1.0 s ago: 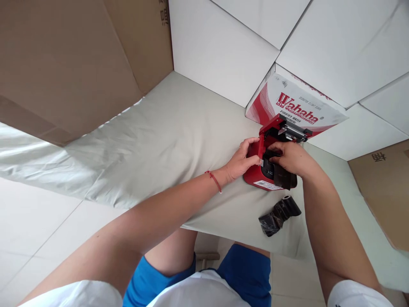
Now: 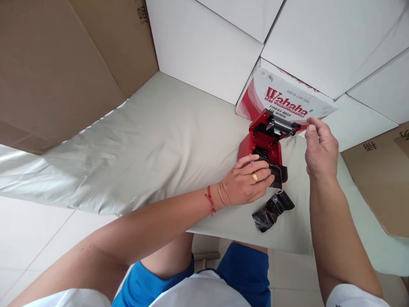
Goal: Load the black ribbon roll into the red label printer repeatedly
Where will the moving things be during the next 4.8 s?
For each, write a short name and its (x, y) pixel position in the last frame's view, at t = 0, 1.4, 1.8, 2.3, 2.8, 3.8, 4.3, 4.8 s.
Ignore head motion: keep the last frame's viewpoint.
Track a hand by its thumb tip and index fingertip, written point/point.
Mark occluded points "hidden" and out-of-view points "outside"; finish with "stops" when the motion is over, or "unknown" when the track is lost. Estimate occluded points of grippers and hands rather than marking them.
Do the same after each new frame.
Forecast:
black ribbon roll: (263, 158) (268, 172) (267, 173) (263, 159) (267, 154) (297, 204) (326, 222) (326, 222)
black ribbon roll: (281, 203) (281, 203) (281, 203) (281, 203) (281, 203) (281, 203) (287, 166) (266, 157)
left hand: (266, 188)/(275, 184) (251, 158)/(246, 136) (251, 160)/(247, 141) (251, 158)/(246, 142) stops

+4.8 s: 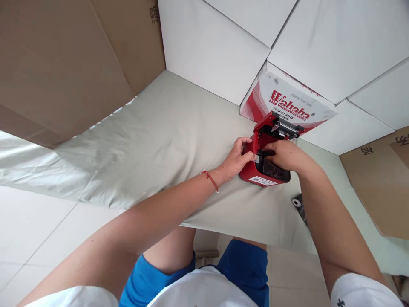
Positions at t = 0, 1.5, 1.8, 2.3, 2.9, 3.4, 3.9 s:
red label printer with black lid: (265, 159) (270, 153) (267, 158) (265, 158) stops
black ribbon roll: (268, 158) (270, 171) (273, 173) (272, 173) (272, 171) (270, 166) (269, 168)
left hand: (256, 156)/(251, 143) (258, 170)/(267, 163) (256, 157)/(253, 140) (252, 157)/(248, 130) (252, 156)/(249, 138) (253, 158)/(250, 138) (251, 158)/(250, 129)
right hand: (267, 157)/(261, 154) (276, 164)/(269, 158) (278, 188)/(277, 177) (277, 189)/(277, 178) (278, 188)/(273, 179) (282, 169)/(275, 176) (276, 183)/(271, 178)

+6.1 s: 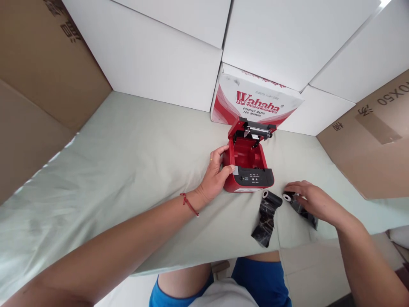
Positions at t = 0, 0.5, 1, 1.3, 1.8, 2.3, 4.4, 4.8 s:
black ribbon roll: (291, 198) (302, 200) (256, 159) (249, 161) (247, 162) (247, 163) hidden (248, 167)
right hand: (297, 194)/(283, 190) (299, 201)/(290, 197) (257, 160)/(246, 155) (248, 159)/(239, 156) (245, 163)/(237, 162) (269, 118)/(257, 123) unknown

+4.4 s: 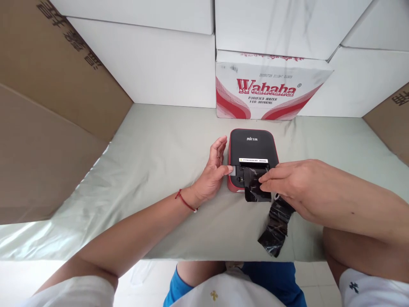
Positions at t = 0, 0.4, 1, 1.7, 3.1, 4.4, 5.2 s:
black ribbon roll: hidden (252, 165) (254, 161) (287, 170) (283, 201) stops
black ribbon roll: (282, 209) (282, 209) (282, 209) (282, 209) hidden (261, 159) (251, 163)
left hand: (234, 168)/(226, 138) (234, 168)/(230, 144) (235, 167)/(231, 148) (234, 167)/(231, 147) (237, 167)/(233, 147) (236, 167)/(233, 147) (249, 197)/(262, 192)

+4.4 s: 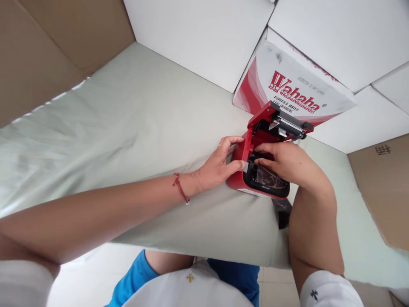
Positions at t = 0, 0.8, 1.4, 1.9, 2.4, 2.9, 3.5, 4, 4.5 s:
black ribbon roll: (282, 210) (282, 210) (282, 210) (282, 210) (282, 210) (282, 210) (282, 210) (282, 210) (350, 207)
black ribbon roll: (264, 163) (261, 165) (268, 181) (261, 183) (261, 183) (262, 163) (312, 164) (289, 177) (297, 201)
left hand: (244, 164)/(245, 143) (248, 198)/(267, 198) (246, 199)/(269, 197) (245, 161)/(239, 135) (247, 167)/(246, 132) (245, 166)/(243, 142) stops
right hand: (258, 158)/(252, 154) (296, 123)/(294, 107) (280, 168)/(275, 182) (290, 185)/(262, 183) (287, 191)/(265, 197) (263, 153)/(255, 151) (311, 168)/(303, 159) (283, 181)/(274, 176) (318, 185)/(310, 165)

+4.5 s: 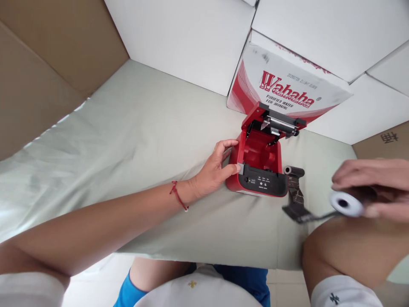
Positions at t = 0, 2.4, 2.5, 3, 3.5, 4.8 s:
black ribbon roll: (350, 202) (271, 182) (271, 182) (265, 185) (259, 171) hidden
left hand: (242, 166)/(239, 145) (233, 174)/(237, 150) (236, 164)/(233, 141) (242, 166)/(235, 131) (241, 167)/(239, 136) (240, 164)/(239, 144)
right hand: (318, 182)/(309, 161) (292, 167)/(271, 176) (292, 168)/(267, 172) (289, 193)/(264, 199) (279, 184)/(261, 190) unknown

